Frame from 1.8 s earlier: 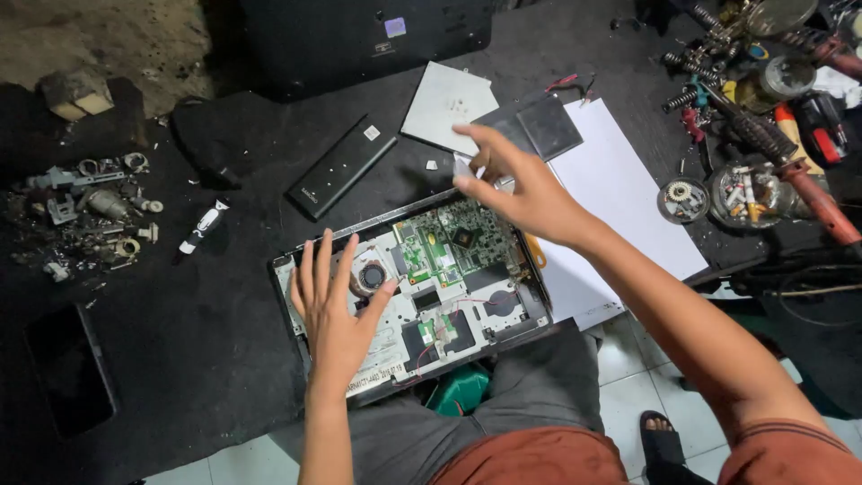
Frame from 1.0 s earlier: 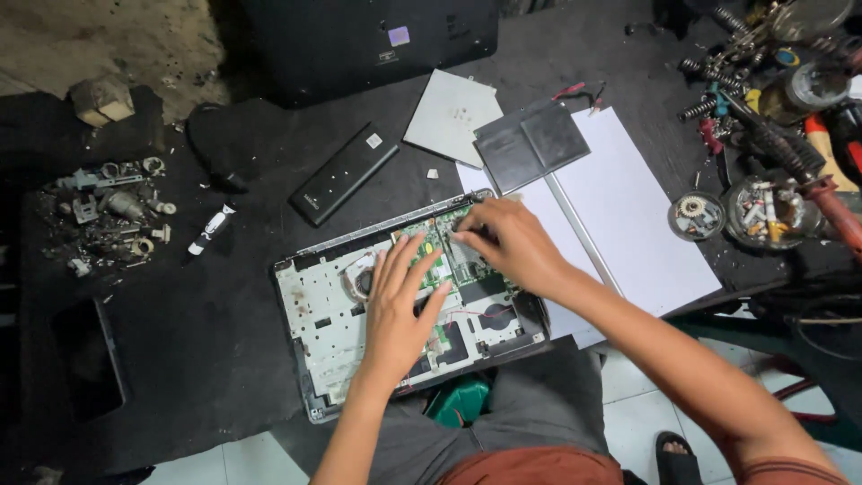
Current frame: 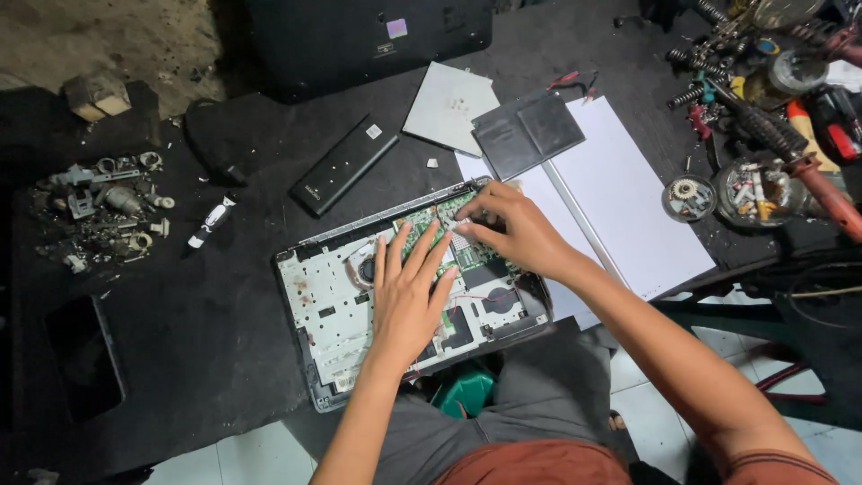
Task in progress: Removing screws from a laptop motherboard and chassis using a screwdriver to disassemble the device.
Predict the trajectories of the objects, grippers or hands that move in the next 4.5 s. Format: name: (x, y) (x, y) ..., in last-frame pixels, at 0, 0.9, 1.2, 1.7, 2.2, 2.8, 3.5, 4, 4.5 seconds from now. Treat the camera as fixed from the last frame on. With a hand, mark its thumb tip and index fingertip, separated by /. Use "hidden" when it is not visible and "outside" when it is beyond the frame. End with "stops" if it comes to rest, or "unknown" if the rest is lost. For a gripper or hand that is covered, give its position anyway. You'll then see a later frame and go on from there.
small silver heatsink: (462, 236) (447, 169) (449, 170) (466, 242) (467, 237) (459, 177) (452, 149) stops
laptop cooling fan: (365, 268) (365, 268) (367, 278) (370, 271) (373, 275) (368, 280) (339, 262) (454, 118) (453, 122)
left hand: (456, 269)/(450, 237) (396, 286)/(360, 248) (389, 284)/(359, 254) (395, 286)/(357, 243) (397, 288)/(362, 249) (393, 285)/(357, 256) (350, 259)/(333, 260) (460, 113)/(455, 94) (461, 248)/(450, 213)
right hand: (463, 229)/(460, 217) (448, 172)/(450, 156) (450, 169)/(449, 157) (468, 236)/(465, 223) (468, 229)/(465, 218) (462, 168)/(467, 144) (545, 202)/(541, 197) (553, 289)/(547, 264) (552, 287)/(548, 278)

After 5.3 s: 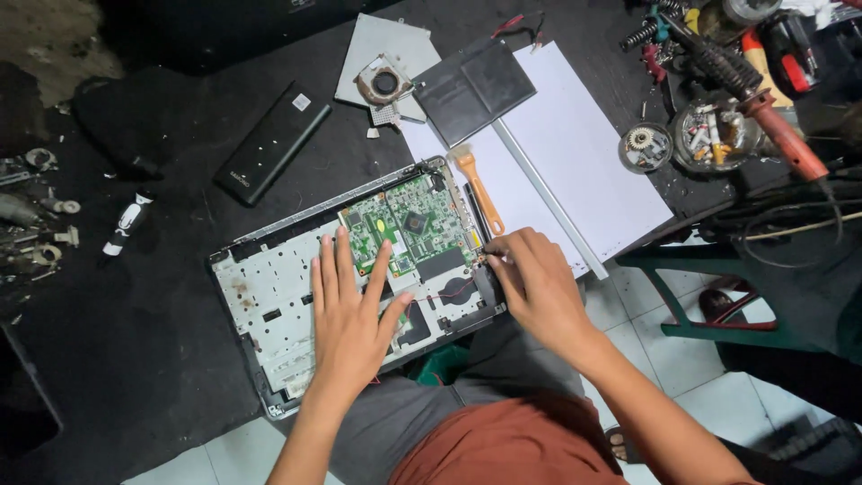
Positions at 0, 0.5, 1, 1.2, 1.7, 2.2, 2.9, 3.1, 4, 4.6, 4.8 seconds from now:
thin black screwdriver: (478, 213) (478, 213) (478, 213) (478, 213) (478, 213) (488, 216) (517, 235) (524, 235) (509, 239) (499, 257) (496, 258)
left hand: (410, 294)/(388, 241) (483, 298)/(466, 260) (489, 299)/(472, 267) (487, 297)/(470, 268) (473, 287)/(462, 283) (469, 291)/(462, 295) stops
right hand: (492, 261)/(487, 253) (483, 278)/(479, 262) (479, 279)/(477, 261) (478, 280)/(474, 261) (490, 271)/(486, 253) (496, 250)/(501, 237) (512, 277)/(547, 172) (508, 279)/(542, 170) (491, 256)/(538, 196) (489, 265)/(506, 243) (482, 265)/(500, 239)

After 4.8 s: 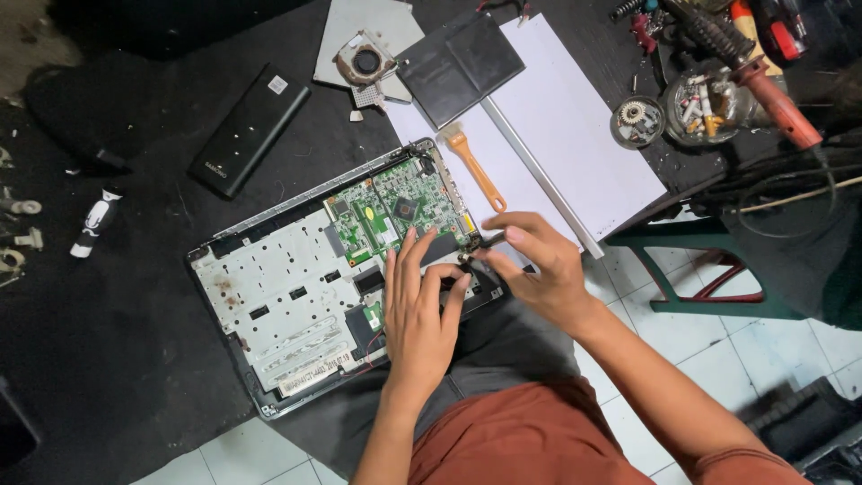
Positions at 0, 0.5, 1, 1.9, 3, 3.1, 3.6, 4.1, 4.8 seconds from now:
thin black screwdriver: (493, 241) (501, 247) (504, 239) (509, 241) (517, 232) (518, 231) (551, 211) (523, 199) (525, 194)
left hand: (469, 278)/(461, 283) (468, 278)/(460, 281) (465, 277)/(461, 274) (432, 281)/(442, 270) (369, 273)/(343, 332) (370, 279)/(353, 337) (450, 276)/(436, 250) (421, 259)/(428, 256) (258, 106)/(256, 106)
right hand: (479, 250)/(498, 221) (491, 254)/(516, 233) (490, 252)/(530, 219) (487, 252)/(539, 232) (496, 242)/(545, 205) (500, 241)/(554, 199) (529, 230)/(622, 165) (498, 223)/(580, 154) (508, 213)/(571, 146)

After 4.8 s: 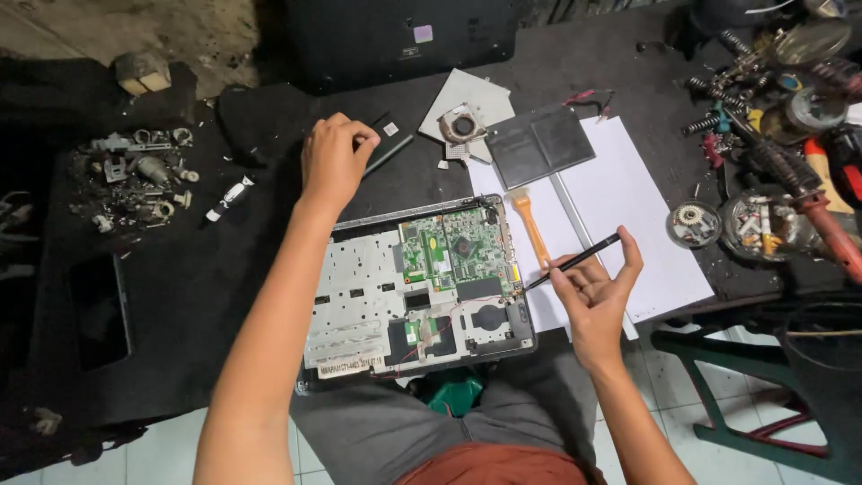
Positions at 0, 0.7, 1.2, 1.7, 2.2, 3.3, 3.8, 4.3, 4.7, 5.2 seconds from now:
thin black screwdriver: (575, 260) (576, 259) (321, 319) (375, 356) (374, 356) (360, 386) (354, 385) (361, 377) (365, 372) (378, 368)
left hand: (373, 141)/(372, 141) (281, 336)/(289, 321) (334, 376)/(280, 328) (354, 349)/(336, 305) stops
right hand: (556, 273)/(625, 228) (556, 260)/(624, 252) (316, 339)/(320, 284) (372, 362)/(373, 326) (371, 364)/(372, 329) (361, 388)/(345, 392) (355, 395)/(334, 398) (362, 382)/(350, 378) (368, 379)/(355, 369) (375, 379)/(374, 346)

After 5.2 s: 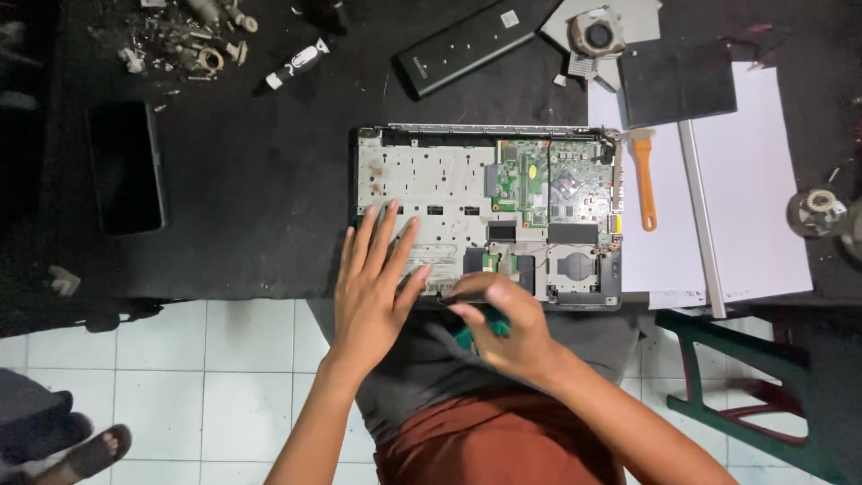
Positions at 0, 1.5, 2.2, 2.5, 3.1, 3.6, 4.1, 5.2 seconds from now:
thin black screwdriver: (466, 299) (582, 270) (676, 234) (708, 240) (699, 241) (721, 248) (654, 240) (795, 259)
black speaker assembly with red wires: (609, 275) (609, 275) (609, 275) (609, 275) (609, 275) (609, 275) (606, 274) (691, 259)
left hand: (431, 270)/(418, 219) (476, 293)/(491, 293) (512, 189)/(520, 188) (478, 17)/(479, 14) (467, 20)/(472, 9) (401, 233)/(387, 246) (371, 253)/(336, 266) (724, 221)/(690, 198)
right hand: (450, 309)/(479, 275) (547, 286)/(664, 248) (643, 248)/(767, 220) (689, 248)/(785, 231) (702, 242)/(773, 216) (681, 260)/(666, 251) (597, 274)/(633, 283) (725, 274)/(746, 266)

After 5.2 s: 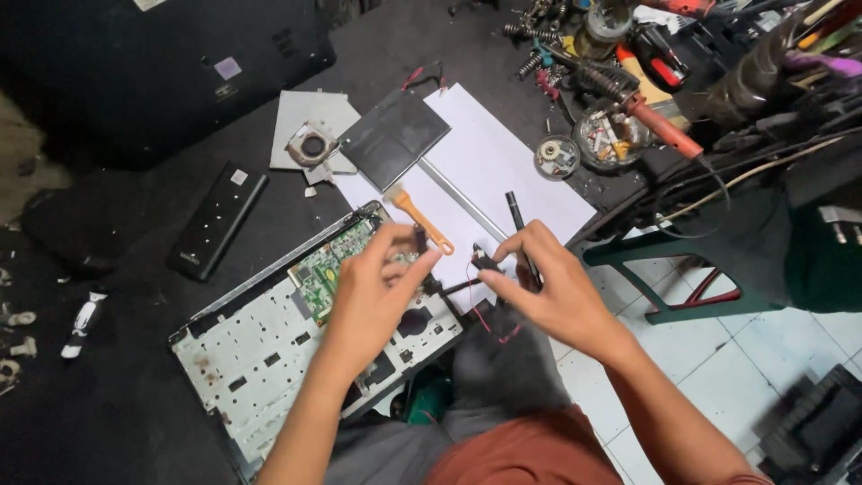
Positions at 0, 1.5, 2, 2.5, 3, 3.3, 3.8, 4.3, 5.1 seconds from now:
thin black screwdriver: (521, 233) (409, 175) (393, 175) (387, 179) (383, 189) stops
black speaker assembly with red wires: (455, 280) (483, 202) stops
left hand: (436, 252)/(420, 240) (279, 361)/(247, 418) (286, 365)/(261, 406) (302, 361)/(291, 383) (331, 346)/(299, 294) (340, 334)/(308, 286) (293, 356)/(275, 315) outside outside
right hand: (487, 274)/(499, 257) (390, 194)/(424, 140) (378, 189)/(402, 146) (378, 196)/(393, 151) (382, 205)/(380, 170) (385, 205)/(379, 173) (381, 203)/(380, 175) (379, 202)/(379, 174) (378, 198)/(384, 164)

